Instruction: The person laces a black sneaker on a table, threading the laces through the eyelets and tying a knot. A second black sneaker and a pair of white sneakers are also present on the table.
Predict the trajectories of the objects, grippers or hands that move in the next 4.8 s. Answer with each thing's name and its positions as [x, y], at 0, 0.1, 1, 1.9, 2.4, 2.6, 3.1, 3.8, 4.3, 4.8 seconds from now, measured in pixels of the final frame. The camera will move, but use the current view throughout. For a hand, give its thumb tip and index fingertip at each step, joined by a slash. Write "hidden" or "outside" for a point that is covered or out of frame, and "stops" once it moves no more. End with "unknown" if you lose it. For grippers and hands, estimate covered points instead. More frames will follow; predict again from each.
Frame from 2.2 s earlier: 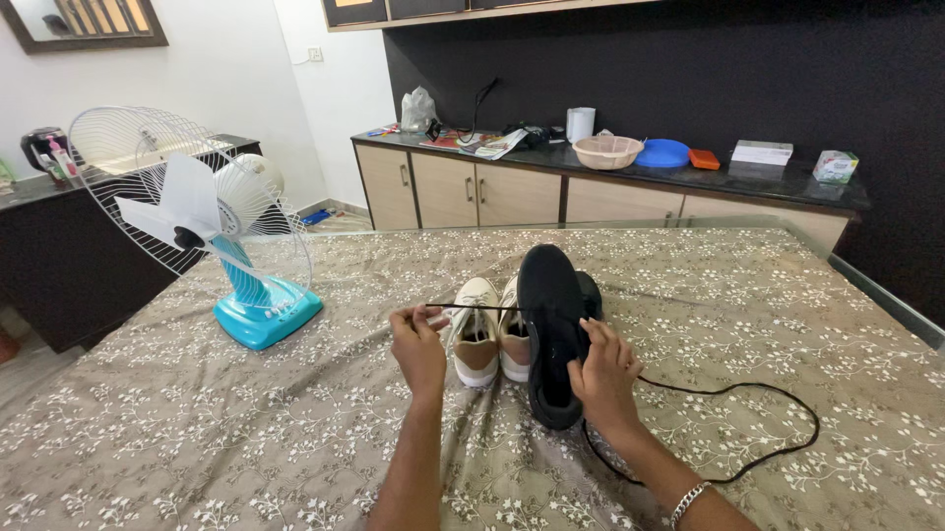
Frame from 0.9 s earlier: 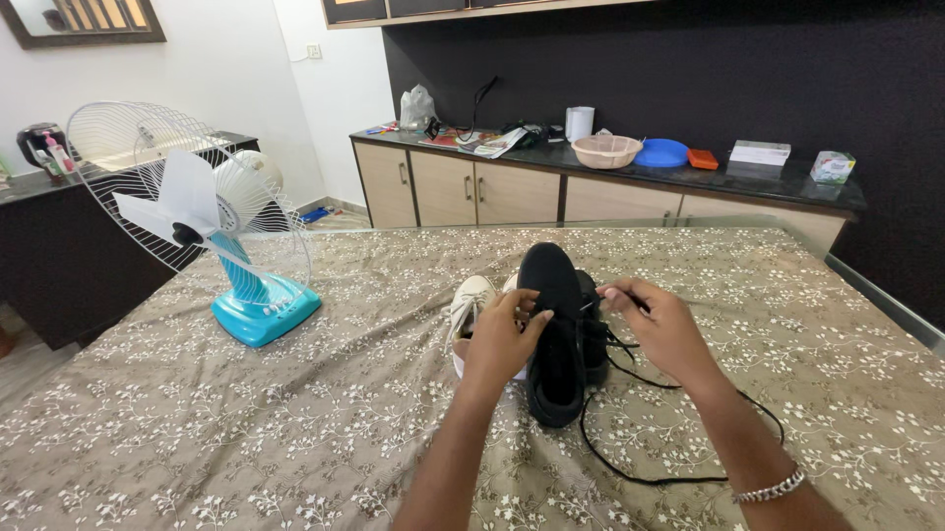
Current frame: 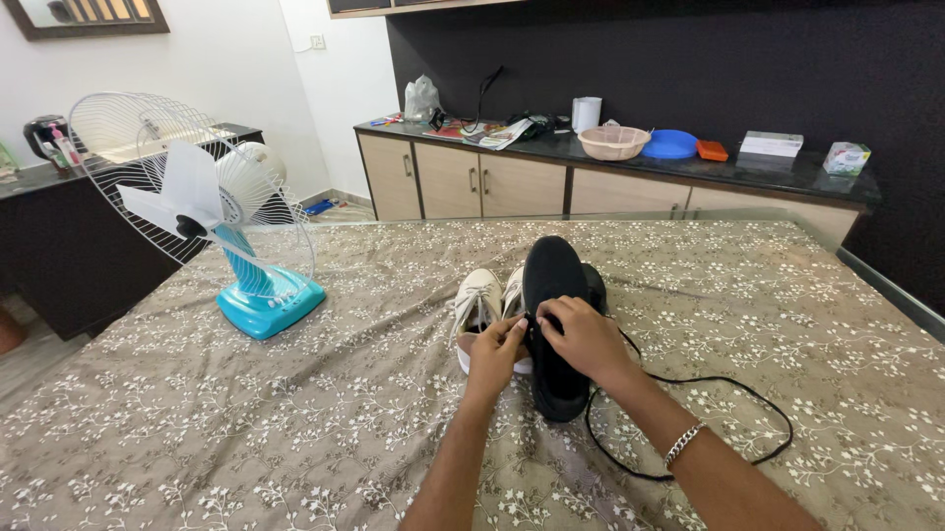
black shoelace: [679, 381] [676, 382] [672, 381] [672, 382] [674, 380] [675, 382] [674, 379] [635, 383] [445, 350] [434, 363]
left hand: [521, 324]/[528, 319] [523, 324]/[529, 319] [529, 324]/[527, 316] [438, 303]/[443, 299] [457, 362]/[452, 349] [483, 377]/[485, 376] [462, 350]/[476, 358] [334, 384]/[351, 398] [149, 449]/[178, 463] [118, 472]/[135, 481]
right hand: [542, 323]/[544, 316] [542, 323]/[544, 318] [542, 323]/[543, 315] [522, 352]/[525, 320] [523, 356]/[530, 320] [523, 356]/[533, 319] [522, 361]/[532, 321] [521, 358]/[536, 320] [520, 359]/[533, 321] [515, 358]/[528, 316]

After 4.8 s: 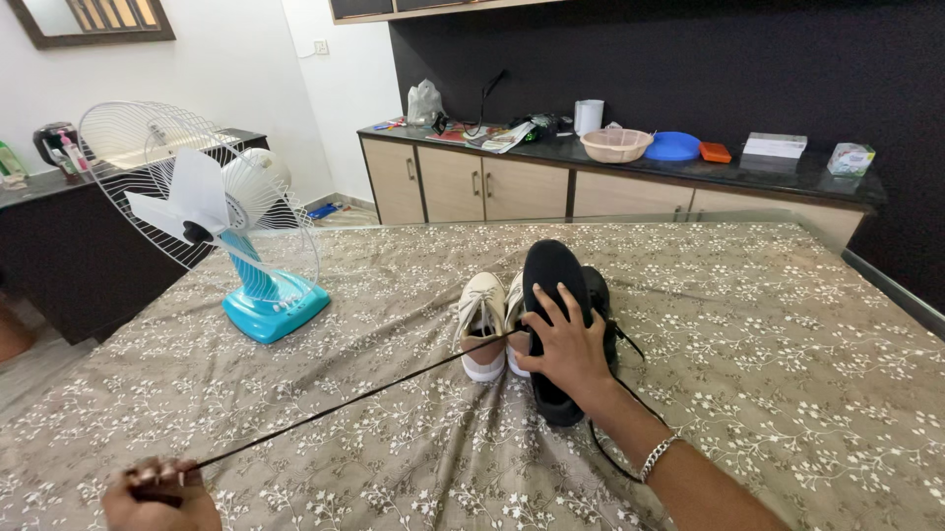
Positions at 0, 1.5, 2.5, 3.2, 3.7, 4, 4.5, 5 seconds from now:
black shoelace: [436, 366] [606, 332] [502, 360] [504, 374] [512, 362] [513, 362] [527, 350] [479, 391]
left hand: [122, 478]/[139, 487] [469, 344]/[469, 354] [592, 342]/[591, 314] [587, 339]/[585, 321] [673, 406]/[644, 358] [664, 422]/[679, 407] [561, 389]/[573, 388] [581, 363]/[585, 346]
right hand: [516, 360]/[529, 319] [886, 340]/[907, 353] [626, 357]/[624, 375] [678, 376]/[689, 399] [689, 366]/[671, 344] [704, 318]/[683, 331] [723, 356]/[712, 369] [595, 366]/[583, 348]

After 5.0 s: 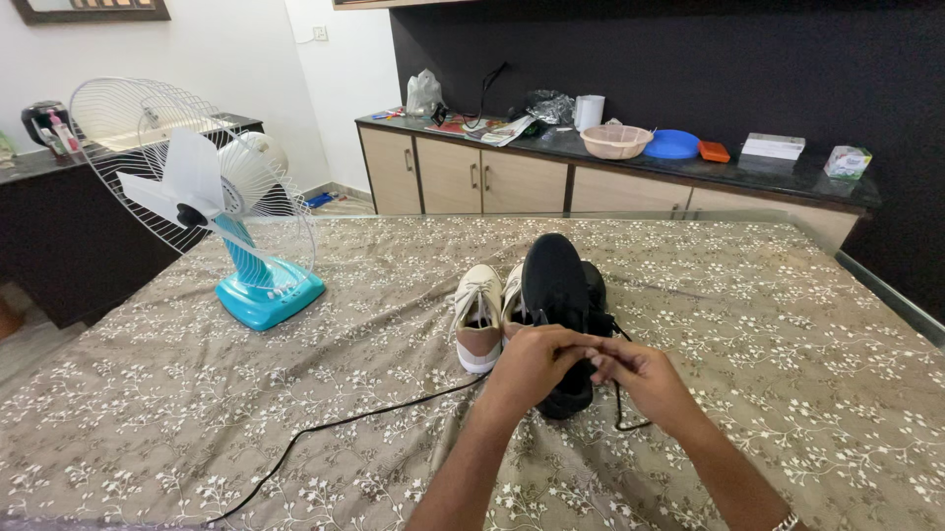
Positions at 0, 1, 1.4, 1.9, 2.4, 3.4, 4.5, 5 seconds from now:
black shoelace: [480, 379] [465, 380] [466, 380] [466, 371] [430, 372] [438, 393] [463, 389] [455, 383]
left hand: [584, 354]/[589, 337] [535, 328]/[510, 316] [540, 327]/[515, 315] [519, 315]/[506, 312] [330, 373]/[327, 361] [284, 457]/[274, 462] [549, 325]/[546, 320] [575, 361]/[575, 329]
right hand: [596, 358]/[584, 340] [551, 327]/[555, 321] [551, 327]/[554, 322] [541, 342]/[544, 307] [538, 352]/[543, 314] [539, 343]/[554, 303] [582, 356]/[568, 342] [589, 346]/[602, 347]

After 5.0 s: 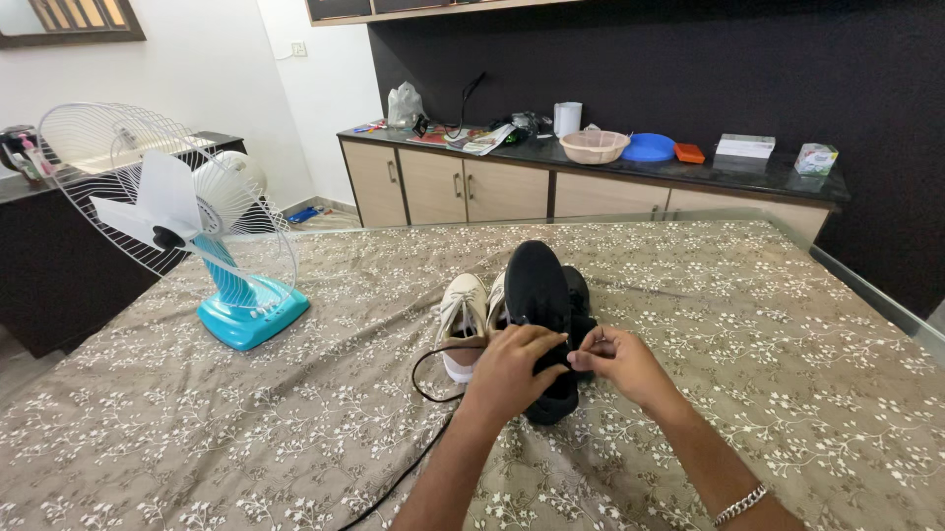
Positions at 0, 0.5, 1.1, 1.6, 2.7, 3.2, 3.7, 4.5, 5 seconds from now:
black shoelace: [440, 400] [449, 399] [451, 398] [454, 400] [637, 357] [640, 359] [592, 355] [519, 349] [524, 350]
left hand: [558, 372]/[557, 340] [557, 340]/[559, 334] [562, 337]/[564, 333] [567, 337]/[567, 331] [531, 357]/[503, 338] [506, 342]/[510, 354] [499, 329]/[481, 335] [515, 351]/[494, 339] [516, 350]/[493, 335]
right hand: [573, 355]/[587, 356] [572, 341]/[579, 329] [579, 340]/[579, 331] [584, 335]/[579, 328] [940, 404]/[921, 403] unknown

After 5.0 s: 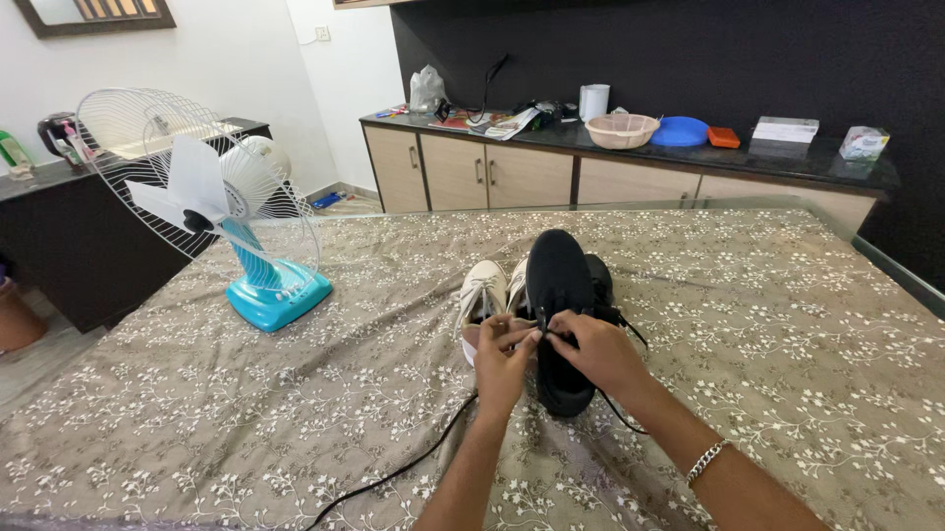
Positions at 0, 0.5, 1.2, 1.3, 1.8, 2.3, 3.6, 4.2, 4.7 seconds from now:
black shoelace: [543, 335] [489, 351] [473, 406] [473, 412] [504, 380] [573, 332] [591, 332] [635, 327] [689, 358]
left hand: [535, 335]/[512, 319] [368, 348]/[366, 349] [385, 479]/[370, 468] [393, 477]/[378, 465] [498, 363]/[494, 362] [581, 345]/[548, 341] [589, 328]/[587, 328] [587, 344]/[558, 311] [571, 344]/[537, 336]
right hand: [549, 340]/[555, 324] [546, 354]/[551, 325] [544, 344]/[548, 331] [545, 347]/[549, 333] [521, 390]/[512, 376] [625, 348]/[617, 345] [601, 342]/[604, 330] [729, 328]/[720, 328] [881, 302]/[870, 304]

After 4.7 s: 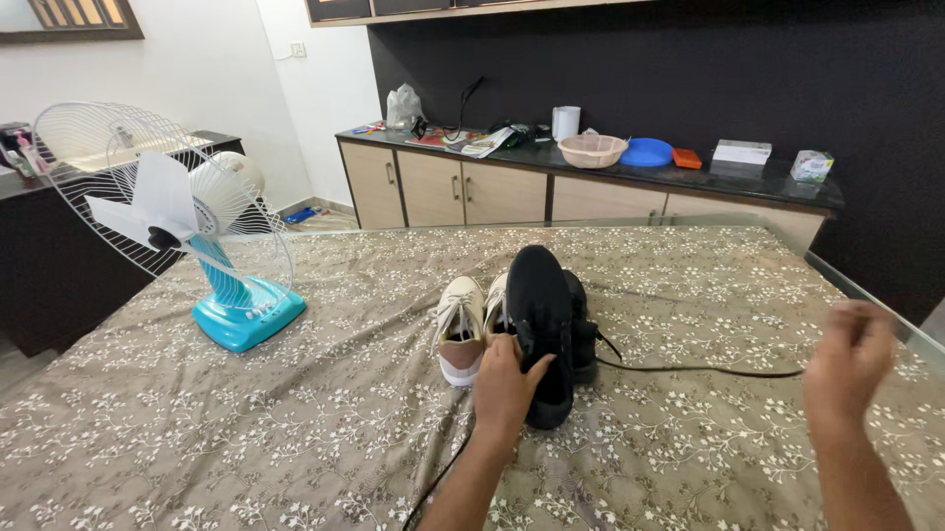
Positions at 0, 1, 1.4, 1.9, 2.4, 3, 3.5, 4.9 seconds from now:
black shoelace: [664, 369] [530, 348] [526, 352] [468, 374] [483, 411] [475, 350] [508, 361] [559, 358]
left hand: [549, 358]/[516, 350] [525, 353]/[517, 345] [519, 351]/[517, 349] [291, 419]/[303, 417] [469, 447]/[460, 448] [414, 362]/[425, 363] [484, 325]/[494, 314] [552, 361]/[548, 360]
right hand: [839, 312]/[830, 314] [536, 360]/[540, 348] [532, 358]/[537, 344] [522, 371]/[526, 343] [527, 358]/[527, 344] [518, 352]/[514, 336] [557, 373]/[540, 386] [567, 366]/[579, 349]

